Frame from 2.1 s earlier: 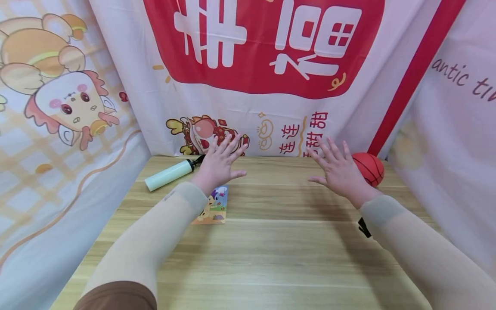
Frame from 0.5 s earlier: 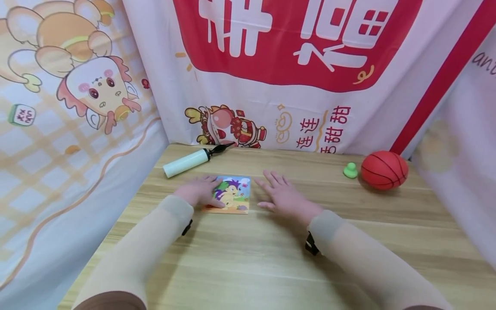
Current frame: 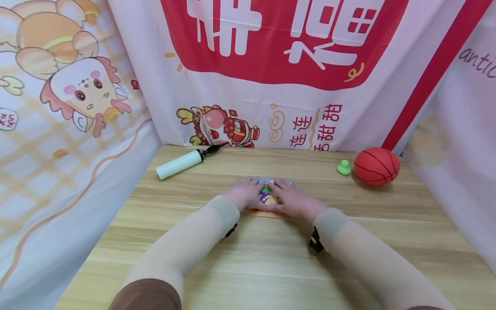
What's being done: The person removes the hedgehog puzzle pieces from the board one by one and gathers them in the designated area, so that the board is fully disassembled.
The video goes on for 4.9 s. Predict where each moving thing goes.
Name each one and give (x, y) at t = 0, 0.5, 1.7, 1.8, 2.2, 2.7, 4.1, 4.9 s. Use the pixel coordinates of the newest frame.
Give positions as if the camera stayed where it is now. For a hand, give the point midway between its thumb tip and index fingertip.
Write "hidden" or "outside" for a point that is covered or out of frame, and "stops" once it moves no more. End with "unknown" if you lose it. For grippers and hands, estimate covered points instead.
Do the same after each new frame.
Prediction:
hedgehog puzzle board: (270, 198) (290, 198) stops
blue sky and green tree puzzle piece: (275, 184) (275, 184) (275, 184) (275, 184) (275, 184) (274, 183) (323, 187) (324, 186)
blue and purple corner puzzle piece: (288, 183) (304, 184) hidden hidden hidden hidden (303, 186) (303, 186)
beige hedgehog body puzzle piece: (270, 198) (289, 198) hidden hidden hidden hidden (290, 198) (290, 198)
left hand: (265, 193) (280, 194) unknown
right hand: (263, 193) (282, 196) (271, 186) (271, 186) (271, 186) (272, 184) (321, 181) (316, 178)

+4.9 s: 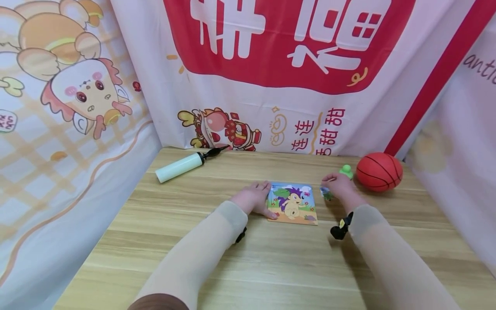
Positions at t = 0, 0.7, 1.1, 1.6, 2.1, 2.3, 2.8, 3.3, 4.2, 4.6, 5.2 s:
purple spikes and green leaf puzzle piece: (291, 189) (291, 189) (291, 189) (291, 189) (291, 189) (291, 189) (289, 187) (292, 188) (293, 188) (294, 187) (307, 184)
right hand: (318, 182) (280, 191) (278, 191) (278, 190) (280, 187) (283, 186) (286, 186) (289, 186) (289, 190) (289, 189) (308, 180)

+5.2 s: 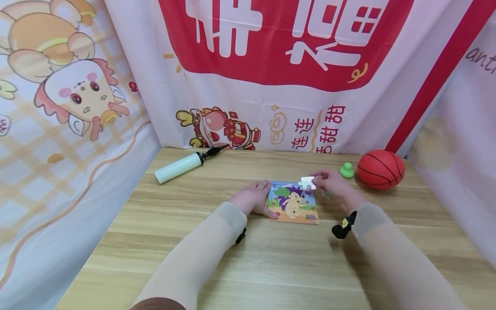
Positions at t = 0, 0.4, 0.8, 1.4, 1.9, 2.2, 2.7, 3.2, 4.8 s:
purple spikes and green leaf puzzle piece: (307, 183) (339, 193) (357, 197) stops
right hand: (308, 179) (340, 188) (358, 195) (345, 193) (296, 194) (294, 194) (294, 193) (296, 189) unknown

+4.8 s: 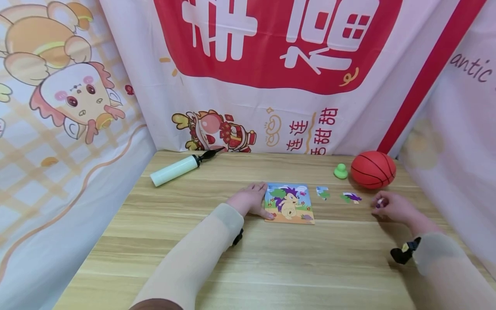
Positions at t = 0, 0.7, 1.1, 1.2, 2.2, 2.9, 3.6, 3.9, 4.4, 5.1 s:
green grass and purple spikes puzzle piece: (274, 202) (274, 202) (274, 202) (274, 202) (275, 201) (276, 200) (319, 195) (331, 215) stops

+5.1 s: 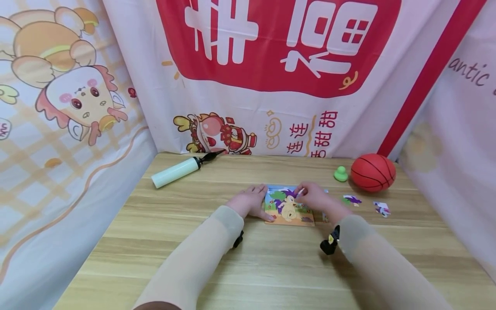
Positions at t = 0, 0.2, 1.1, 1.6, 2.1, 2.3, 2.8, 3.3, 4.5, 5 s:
beige hedgehog body puzzle piece: (288, 205) (288, 205) (288, 205) (288, 202) (289, 201) (291, 200) (324, 192) (354, 212) (360, 222) (360, 222)
right hand: (291, 197) (285, 200) (284, 203) (285, 201) (288, 196) (290, 195) (323, 187) (350, 205) (338, 197) (301, 202)

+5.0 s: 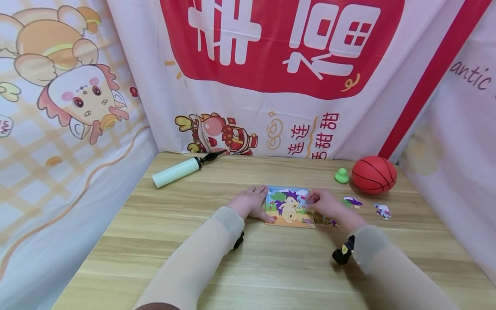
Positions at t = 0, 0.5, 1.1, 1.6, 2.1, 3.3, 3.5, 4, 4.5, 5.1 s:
beige and blue-green puzzle piece: (302, 207) (302, 207) (302, 207) (302, 207) (300, 205) (343, 200) (371, 203) (393, 234) (390, 234) hidden
right hand: (302, 203) (296, 207) (295, 207) (295, 206) (296, 203) (344, 195) (371, 202) (391, 229) (388, 225) (326, 201)

